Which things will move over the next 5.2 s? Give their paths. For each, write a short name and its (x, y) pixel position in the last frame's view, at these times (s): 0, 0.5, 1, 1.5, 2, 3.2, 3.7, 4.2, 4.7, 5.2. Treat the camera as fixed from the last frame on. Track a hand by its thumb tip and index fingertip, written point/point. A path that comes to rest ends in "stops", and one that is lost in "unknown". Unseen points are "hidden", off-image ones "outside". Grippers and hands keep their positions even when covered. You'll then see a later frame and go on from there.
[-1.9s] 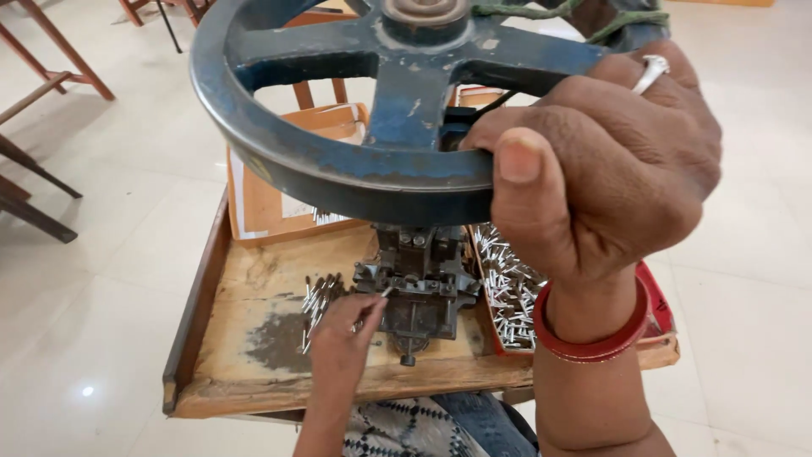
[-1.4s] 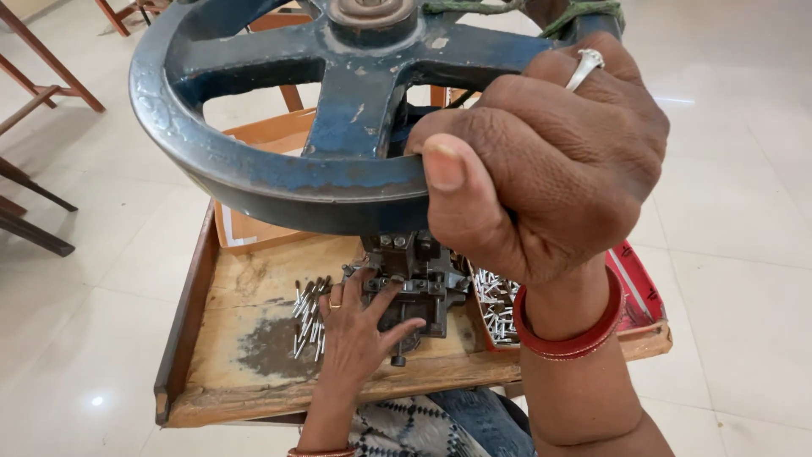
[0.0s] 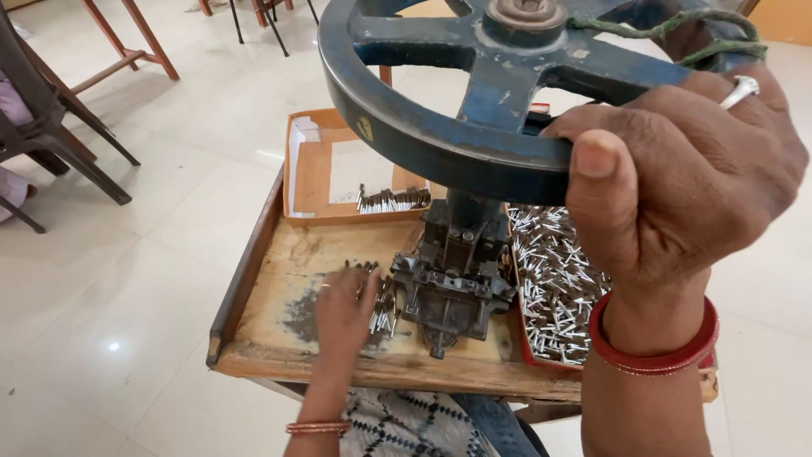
blue metal press handwheel: (523, 41) (526, 24) (574, 6) (578, 37) (593, 56) (584, 57) (557, 62) (519, 45) (536, 53) (560, 57)
small silver pin with dark tip: hidden hidden hidden (360, 274) (459, 280) (466, 279) hidden hidden hidden hidden
left hand: (377, 273)/(366, 285) (341, 278)/(340, 273) (340, 278)/(337, 271) (353, 280)/(352, 269) (460, 293)/(455, 288) (473, 334)/(466, 289) (462, 309)/(469, 279) (531, 323)/(537, 305) (338, 290)/(336, 289) (459, 293)/(450, 290)
right hand: (597, 139)/(575, 130) (663, 177)/(605, 155) (611, 131)/(588, 112) (599, 129)/(573, 117) (618, 137)/(587, 137) (624, 136)/(593, 135) (385, 104)/(452, 147) (660, 146)/(600, 138) (662, 143)/(605, 137) (675, 146)/(616, 143)

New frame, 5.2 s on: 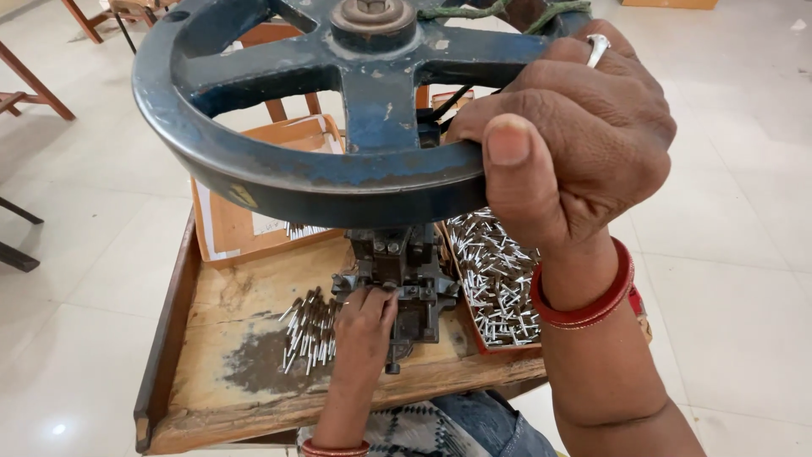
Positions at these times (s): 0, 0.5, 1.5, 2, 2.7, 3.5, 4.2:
blue metal press handwheel: (373, 39) (379, 34) (323, 23) (367, 38) (379, 43) (348, 67) (333, 48)
small silver pin with dark tip: hidden hidden hidden (294, 296) (393, 282) hidden hidden
left hand: (396, 297)/(386, 296) (417, 335)/(395, 288) (456, 308)/(455, 294) (289, 312)/(284, 309) (412, 326)/(388, 290) (404, 316)/(386, 280) (296, 349)/(283, 353)
right hand: (510, 120)/(470, 123) (508, 120)/(472, 118) (509, 126)/(463, 120) (480, 125)/(450, 129) (445, 121)/(437, 126) (201, 200)/(292, 191) (469, 112)/(452, 111)

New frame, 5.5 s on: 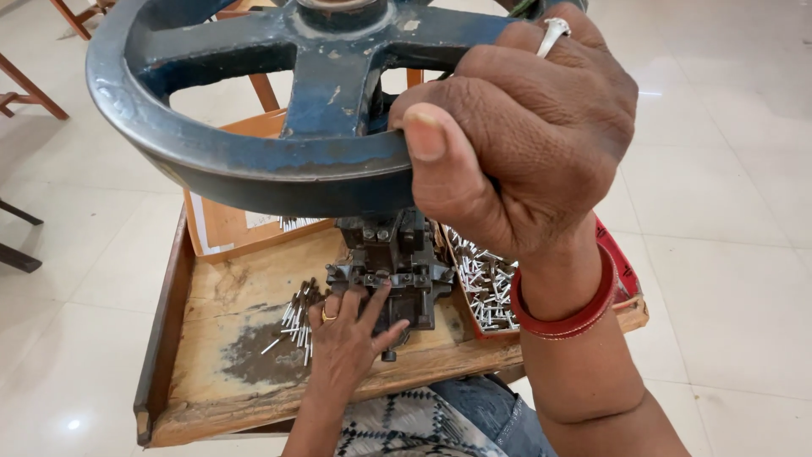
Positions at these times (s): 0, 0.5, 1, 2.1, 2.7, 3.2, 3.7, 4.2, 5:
blue metal press handwheel: (341, 20) (321, 38) (301, 37) (341, 23) (339, 19) (311, 16) (298, 26) (334, 20) (329, 26)
left hand: (405, 328)/(383, 285) (396, 311)/(378, 272) (439, 318)/(428, 313) (410, 316)/(372, 280) (405, 321)/(386, 283) (395, 293)/(398, 280) (284, 318)/(281, 312) (379, 297)/(373, 291) (404, 321)/(387, 282)
right hand: (420, 113)/(416, 118) (169, 183)/(293, 190) (453, 103)/(426, 100) (414, 108)/(414, 115) (335, 92)/(394, 151) (458, 93)/(432, 110) (436, 107)/(408, 89) (441, 106)/(416, 114) (371, 117)/(383, 144)

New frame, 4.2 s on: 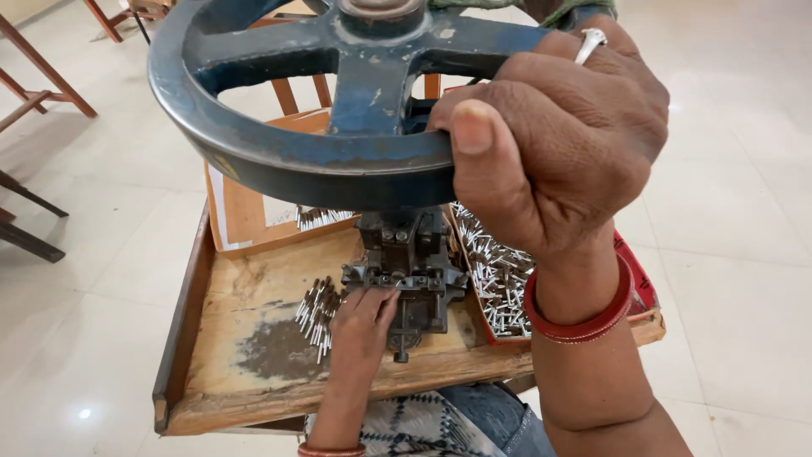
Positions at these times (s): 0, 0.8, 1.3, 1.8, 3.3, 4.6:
blue metal press handwheel: (381, 27) (375, 33) (350, 18) (342, 30) (393, 32) (367, 40)
left hand: (395, 297)/(389, 291) (418, 322)/(403, 283) (410, 295)/(412, 281) (288, 317)/(286, 317) (420, 330)/(401, 283) (312, 321)/(312, 314)
right hand: (481, 110)/(450, 118) (411, 119)/(417, 146) (465, 103)/(452, 116) (480, 122)/(452, 99) (449, 110)/(447, 116) (490, 109)/(459, 103)

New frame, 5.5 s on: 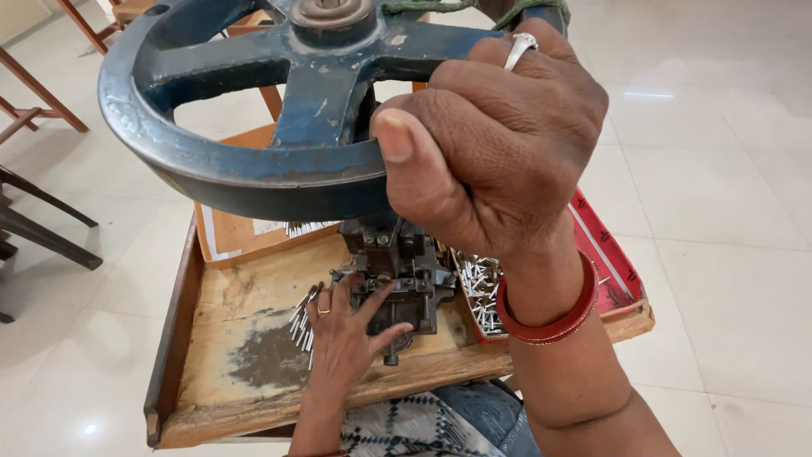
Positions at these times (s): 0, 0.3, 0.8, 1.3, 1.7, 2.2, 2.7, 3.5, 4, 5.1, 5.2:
blue metal press handwheel: (332, 36) (323, 22) (292, 37) (296, 44) (313, 33) (335, 34) (323, 25) (266, 27) (288, 36) (315, 25) (311, 21)
small silver pin with dark tip: hidden hidden hidden hidden (350, 297) (382, 279) (383, 278) hidden hidden hidden hidden
left hand: (409, 328)/(389, 283) (397, 324)/(382, 286) (389, 303)/(392, 287) (282, 316)/(277, 319) (347, 310)/(341, 305) (409, 325)/(380, 283) (407, 332)/(387, 287) (437, 288)/(438, 268) (289, 305)/(285, 306) (401, 331)/(383, 288) (399, 325)/(384, 286)
right hand: (389, 109)/(400, 122) (356, 103)/(405, 146) (422, 118)/(408, 135) (420, 115)/(394, 110) (403, 108)/(392, 117) (390, 107)/(395, 113) (400, 101)/(403, 118) (434, 79)/(408, 93) (387, 111)/(379, 114) (386, 112)/(392, 121) (369, 110)/(381, 126)

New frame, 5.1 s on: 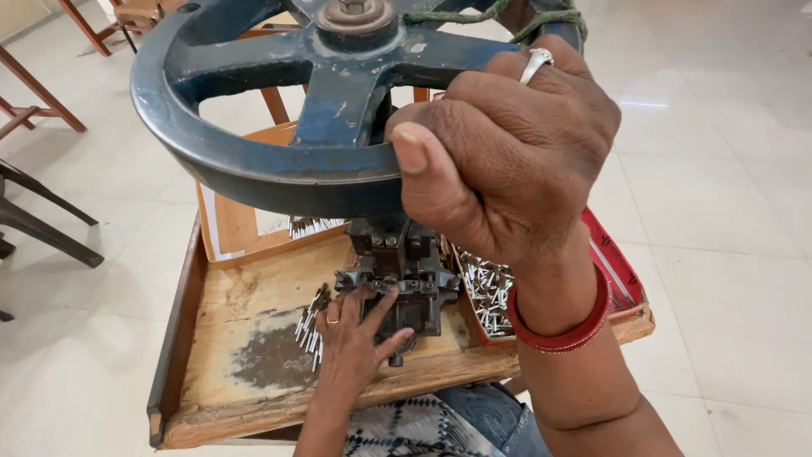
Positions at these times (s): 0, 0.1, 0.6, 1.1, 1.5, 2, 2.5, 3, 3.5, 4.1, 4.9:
blue metal press handwheel: (355, 39) (352, 37) (326, 51) (300, 54) (319, 45) (348, 38) (347, 42) (343, 49) (324, 45) (304, 41) (339, 40)
small silver pin with dark tip: hidden hidden hidden hidden hidden hidden hidden hidden hidden (278, 327) (386, 281)
left hand: (410, 335)/(393, 291) (408, 329)/(394, 289) (404, 306)/(399, 287) (315, 318)/(302, 331) (277, 336)/(271, 331) (392, 292)/(384, 291) (413, 339)/(393, 290) (385, 315)/(382, 284) (397, 305)/(401, 291) (275, 338)/(270, 336) (411, 333)/(389, 288)
right hand: (418, 121)/(420, 130) (402, 120)/(409, 134) (378, 136)/(404, 152) (408, 138)/(407, 115) (429, 124)/(413, 121) (407, 107)/(414, 123) (399, 115)/(406, 126) (171, 145)/(262, 203) (481, 105)/(442, 124) (424, 116)/(403, 111) (398, 117)/(400, 124)

